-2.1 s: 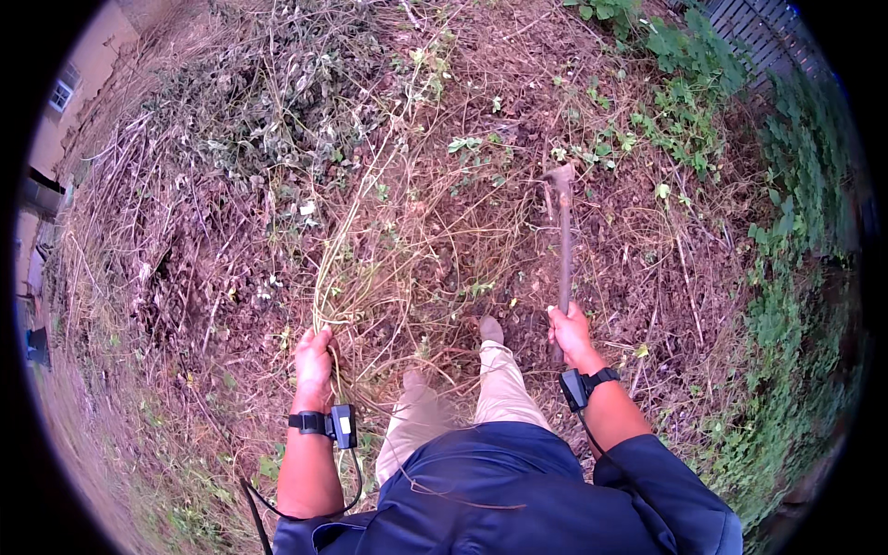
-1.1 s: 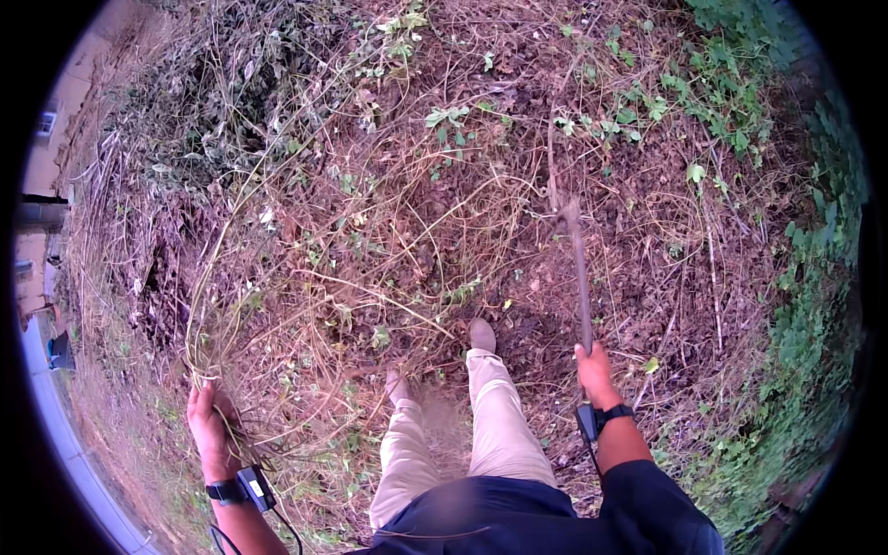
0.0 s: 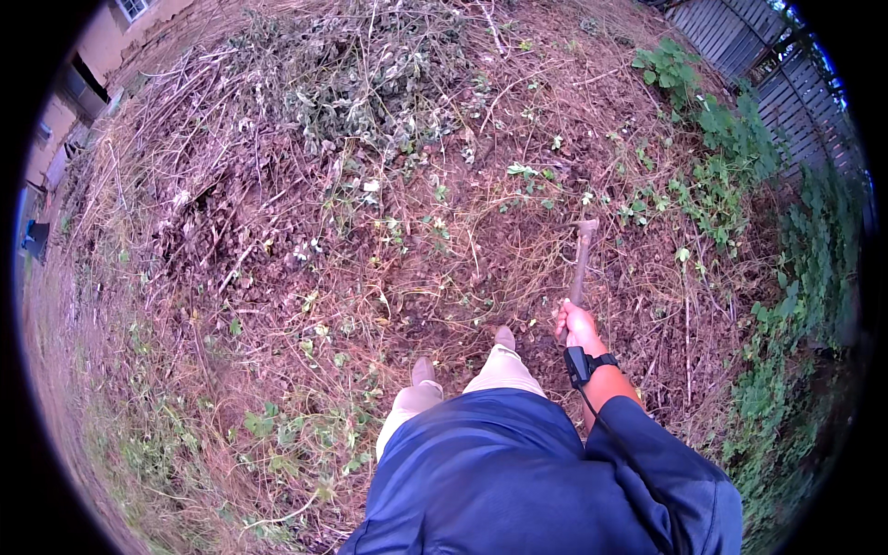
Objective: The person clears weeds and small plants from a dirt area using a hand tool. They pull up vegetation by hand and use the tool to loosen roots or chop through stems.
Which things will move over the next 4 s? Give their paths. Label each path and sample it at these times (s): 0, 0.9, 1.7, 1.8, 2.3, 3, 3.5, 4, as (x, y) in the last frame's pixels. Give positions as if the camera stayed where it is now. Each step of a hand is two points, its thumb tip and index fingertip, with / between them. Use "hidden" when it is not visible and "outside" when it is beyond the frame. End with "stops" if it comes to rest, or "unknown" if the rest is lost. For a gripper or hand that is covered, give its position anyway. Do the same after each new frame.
long-handled sickle: (581, 261) (650, 346) (654, 232) (651, 216) (636, 191) (671, 196) (678, 197) (681, 198)
small bunch of thin vines with sparse leaves: hidden hidden hidden hidden (613, 174) (653, 157) (628, 176) (642, 181)
left hand: (219, 541)/(225, 542) (411, 250)/(394, 247) (523, 180)/(508, 182) (520, 177)/(507, 180) (527, 197)/(514, 202) (632, 165)/(614, 152) (639, 176)/(619, 161) (650, 180)/(646, 185)
right hand: (566, 300)/(562, 310) (631, 360)/(630, 365) (644, 251)/(645, 255) (641, 233)/(642, 237) (628, 195)/(630, 198) (688, 224)/(686, 227) (707, 228)/(705, 230) (713, 229)/(710, 231)

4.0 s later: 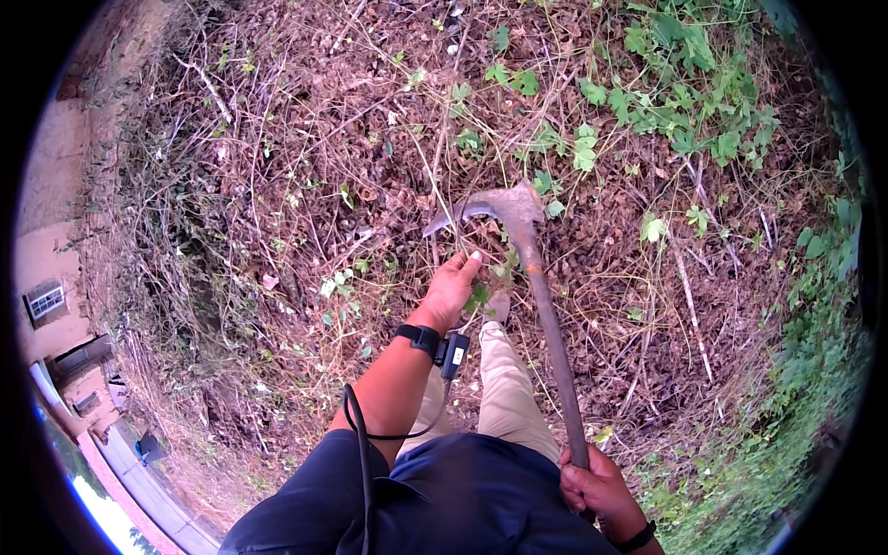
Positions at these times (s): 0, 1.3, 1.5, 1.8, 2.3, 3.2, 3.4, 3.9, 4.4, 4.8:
long-handled sickle: (547, 305) (620, 282) (648, 313) (680, 339) (654, 342) (530, 240) (394, 252) (476, 329) (498, 305) (249, 344)
small bunch of thin vines with sparse leaves: (465, 257) (472, 162) (524, 166) (549, 163) (512, 231) (240, 436) (204, 498) (219, 361) (302, 515) (177, 384)
left hand: (475, 256)/(477, 259) (464, 197)/(474, 170) (517, 169)/(544, 131) (563, 171)/(578, 140) (524, 256)/(510, 247) (236, 446)/(245, 448) (194, 501)/(199, 495) (168, 374)/(183, 379) (193, 493)/outside (85, 391)/(107, 434)
right hand: (566, 470)/(566, 463) (615, 448)/(620, 438) (634, 494)/(638, 478) (645, 522)/(648, 517) (633, 517)/(635, 505) (521, 377)/(525, 368) (439, 372)/(442, 367) (483, 425)/(489, 422) (508, 443)/(496, 415) (347, 448)/(347, 425)

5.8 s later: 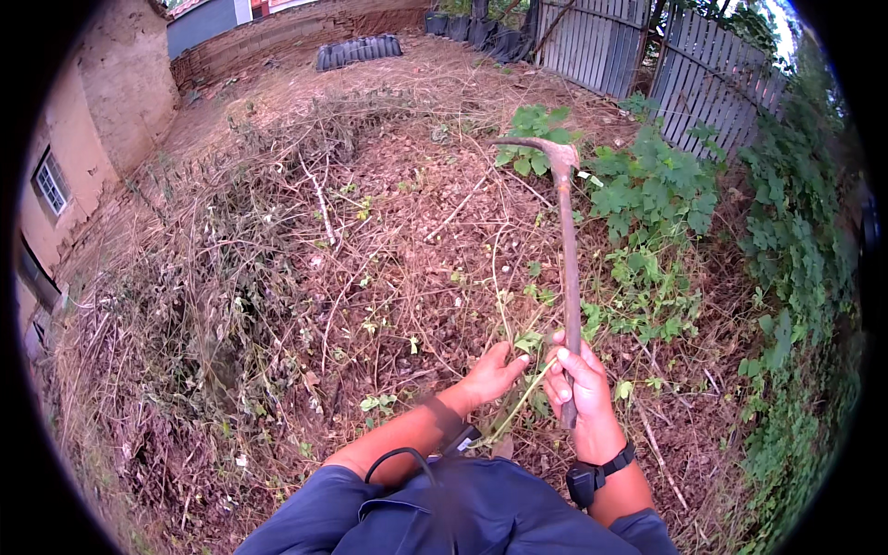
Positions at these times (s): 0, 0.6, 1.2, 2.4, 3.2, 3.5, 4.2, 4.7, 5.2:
long-handled sickle: (570, 250) (621, 284) (652, 298) (565, 339) (662, 427) (689, 369) (681, 289) (689, 298) (680, 303)
small bunch of thin vines with sparse leaves: (524, 364) (542, 397) (515, 373) hidden hidden hidden hidden hidden hidden
left hand: (521, 356)/(515, 351) (560, 417)/(579, 380) (514, 374)/(519, 358) (302, 422)/(291, 416) (475, 337)/(462, 328) (493, 330)/(479, 324) (496, 324)/(481, 321) (522, 320)/(508, 318) (571, 309)/(556, 309)
right hand: (563, 351)/(558, 338) (594, 335)/(594, 334) (629, 332)/(627, 337) (558, 413)/(559, 412) (634, 457)/(632, 464) (667, 396)/(665, 402) (666, 301)/(665, 303) (670, 308)/(668, 311) (673, 327)/(673, 329)

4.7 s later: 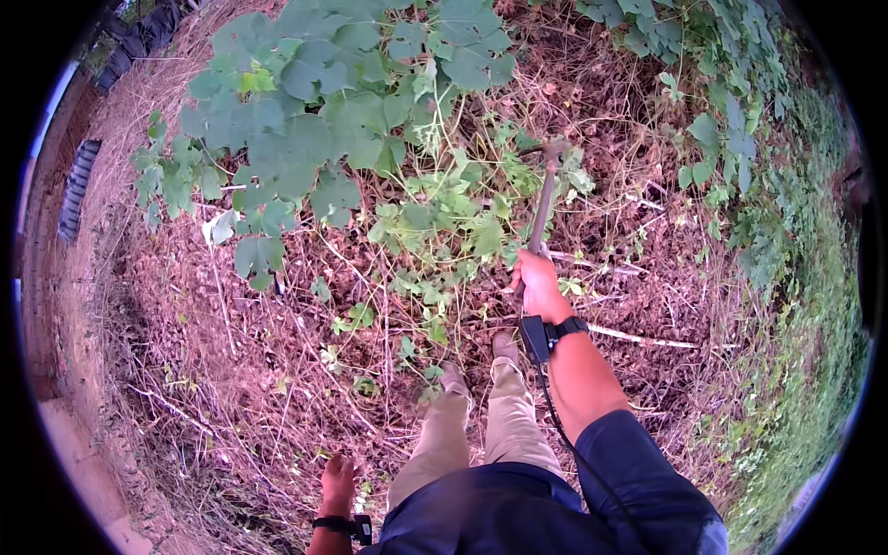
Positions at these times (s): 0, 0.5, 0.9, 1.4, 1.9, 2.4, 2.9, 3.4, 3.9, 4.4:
long-handled sickle: (544, 201) (530, 237) (581, 268) (566, 278) (583, 267) (674, 269) (657, 254) (647, 232) (678, 355) (662, 383)
large bunch of leafy green vines: (447, 215) (447, 215) (447, 215) (488, 212) (474, 204) (487, 203) (495, 323) (443, 323) (404, 406) (426, 394)
left hand: (348, 464)/(339, 456) (373, 428)/(362, 422) (471, 202)/(437, 200) (511, 164)/(478, 176) (475, 159)/(465, 166) (456, 157)/(471, 156) (482, 283)/(476, 288) (404, 306)/(416, 308) (373, 452)/(385, 442) (400, 439)/(405, 426)
right hand: (517, 250)/(517, 257) (539, 309)/(541, 313) (593, 386)/(593, 386) (600, 407)/(597, 404) (616, 396)/(613, 391) (652, 365)/(653, 362) (644, 355)/(643, 354) (639, 355)/(638, 351) (630, 450)/(631, 450) (623, 466)/(624, 463)

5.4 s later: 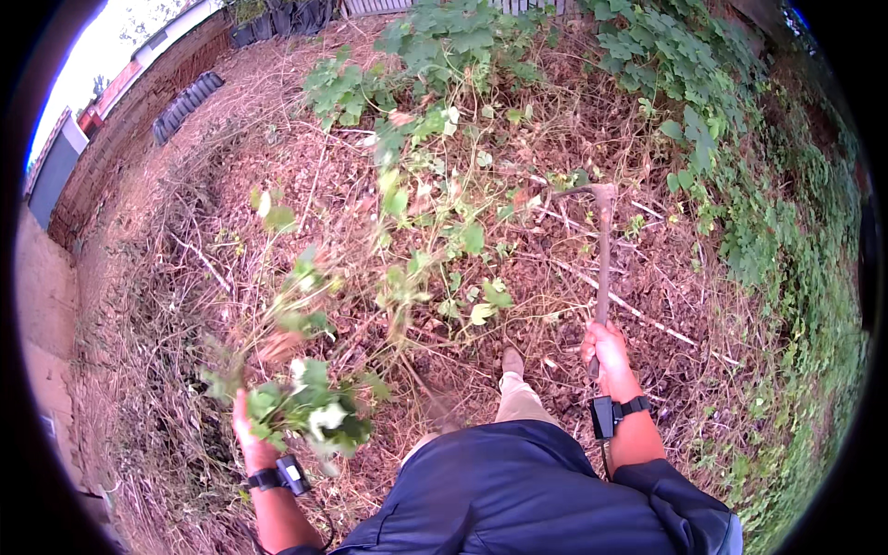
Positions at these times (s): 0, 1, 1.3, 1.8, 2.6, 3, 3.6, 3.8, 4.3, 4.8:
long-handled sickle: (604, 257) (618, 282) (643, 291) (606, 270) (588, 265) (602, 312) (583, 316) (592, 311) (639, 331) (615, 350)
large bunch of leafy green vines: (302, 388) (232, 408) (269, 355) (325, 323) (439, 236) (518, 218) (567, 237) (566, 226) (530, 233) (466, 275)
left hand: (235, 395)/(255, 391) (179, 407)/(190, 404) (220, 338)/(233, 339) (293, 302)/(295, 307) (431, 213)/(430, 215) (529, 205)/(524, 204) (600, 245)/(587, 248) (582, 224)/(582, 227) (538, 232)/(539, 236) (452, 256)/(457, 263)
right hand: (589, 323)/(591, 324) (603, 321)/(607, 326) (622, 320)/(625, 324) (593, 282)/(597, 284) (605, 321)/(603, 320) (609, 375)/(607, 375) (592, 378)/(593, 380) (591, 383)/(591, 385) (615, 390)/(617, 388) (592, 405)/(593, 404)

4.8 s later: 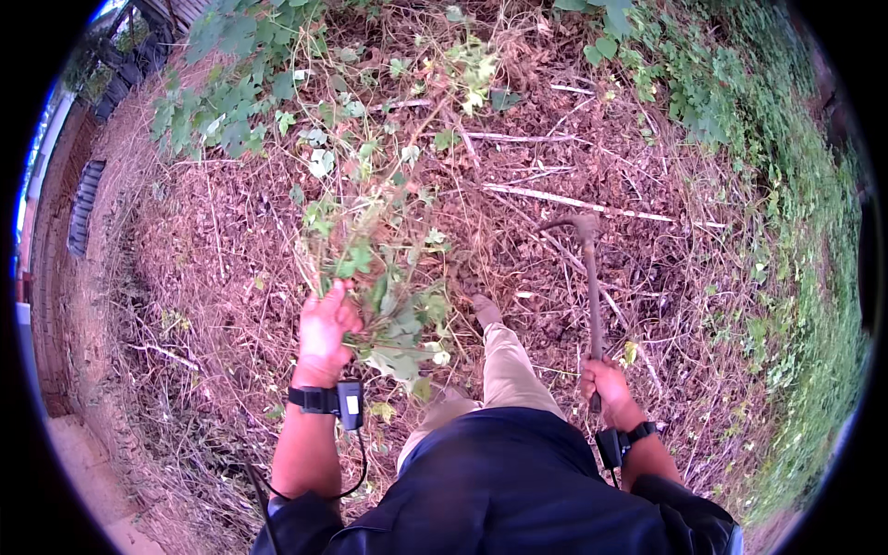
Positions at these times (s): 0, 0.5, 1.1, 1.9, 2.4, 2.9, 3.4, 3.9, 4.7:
long-handled sickle: (592, 289) (573, 262) (529, 241) (530, 255) (531, 264) (528, 273) (543, 247) (528, 247) (553, 246)
large bunch of leafy green vines: (372, 298) (334, 417) (336, 335) (412, 233) (449, 236) (468, 235) (454, 223) (462, 227) (332, 379)
left hand: (344, 284)/(355, 289) (307, 418)/(316, 422) (322, 322)/(325, 330) (426, 231)/(426, 236) (473, 236)/(470, 240) (480, 236)/(473, 238) (470, 219)/(469, 221) (479, 233)/(476, 237) (328, 398)/(326, 395)
right hand: (586, 362)/(586, 361) (570, 341)/(571, 339) (522, 287)/(527, 289) (556, 312)/(553, 313) (562, 324)/(558, 324) (561, 333)/(562, 337) (560, 316)/(563, 315) stops

